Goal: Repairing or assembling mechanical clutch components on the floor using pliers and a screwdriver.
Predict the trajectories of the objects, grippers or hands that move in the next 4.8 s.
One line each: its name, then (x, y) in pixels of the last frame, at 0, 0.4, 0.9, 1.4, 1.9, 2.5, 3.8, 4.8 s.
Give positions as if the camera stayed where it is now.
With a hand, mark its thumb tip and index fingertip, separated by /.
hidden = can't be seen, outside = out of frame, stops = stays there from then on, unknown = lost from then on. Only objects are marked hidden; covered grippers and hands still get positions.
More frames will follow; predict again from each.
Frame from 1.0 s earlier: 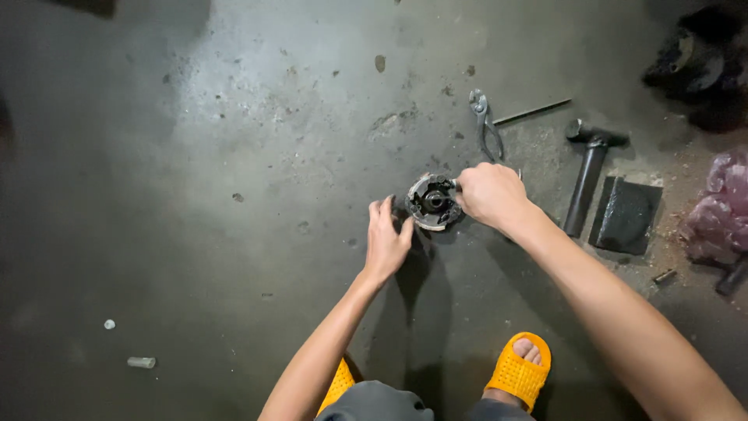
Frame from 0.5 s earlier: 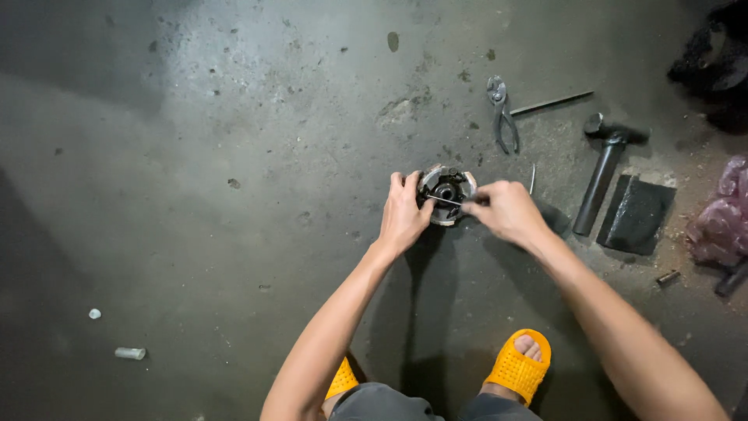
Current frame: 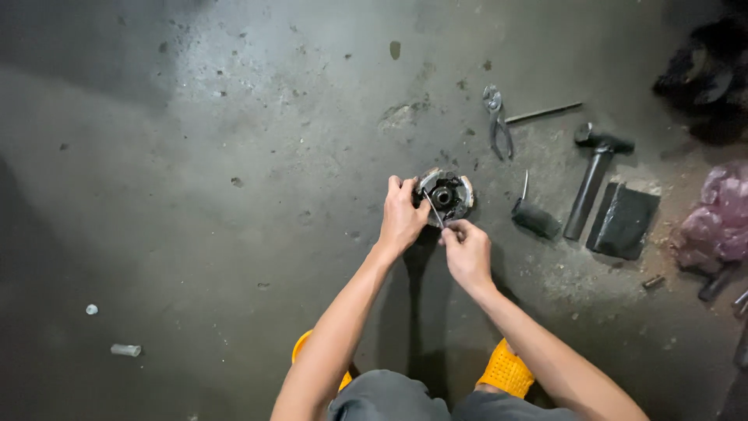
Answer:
thin screwdriver: (435, 210) (437, 204) (501, 204) (564, 204) hidden hidden (534, 210) hidden
metal pliers: (498, 120) (498, 120) (498, 120) (498, 120) (498, 120) (498, 120) (498, 120) (464, 110)
metal hammer: (591, 179) (591, 179) (591, 179) (591, 179) (603, 170) (533, 175) stops
long dark metal rod: (543, 112) (543, 112) (543, 112) (543, 112) (543, 112) (543, 112) (520, 124) (551, 204)
left hand: (425, 200)/(417, 182) (422, 196)/(420, 188) (432, 197)/(421, 183) (411, 208)/(402, 189) (400, 224)/(387, 193) (402, 224)/(388, 193) (402, 219)/(385, 184) (403, 230)/(379, 180)
right hand: (448, 230)/(446, 228) (450, 218)/(449, 220) (447, 168)/(453, 163) (567, 224)/(579, 223) (542, 183)/(580, 180) (532, 187)/(542, 182) (542, 132)/(546, 118) (458, 119)/(476, 97)

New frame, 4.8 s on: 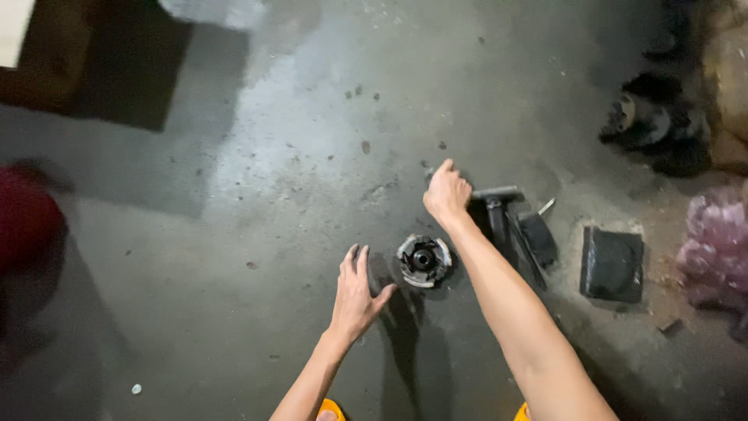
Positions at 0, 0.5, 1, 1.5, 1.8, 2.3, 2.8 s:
round metal clutch assembly: (423, 260) (428, 261) (413, 248) (420, 257) (422, 254) (420, 250) (421, 262)
metal pliers: (435, 178) (486, 266) (471, 273) (458, 261) (463, 260) (467, 252) (458, 261)
left hand: (391, 289)/(363, 246) (426, 293)/(415, 234) (417, 283)/(400, 224) (440, 282)/(413, 229) (438, 281)/(415, 229) (443, 280)/(406, 228) (421, 278)/(422, 230)
right hand: (436, 185)/(449, 166) (486, 260)/(479, 251) (475, 261)/(471, 258) (462, 252)/(454, 248) (462, 247)/(455, 245) (464, 243)/(459, 239) (449, 246)/(450, 249)

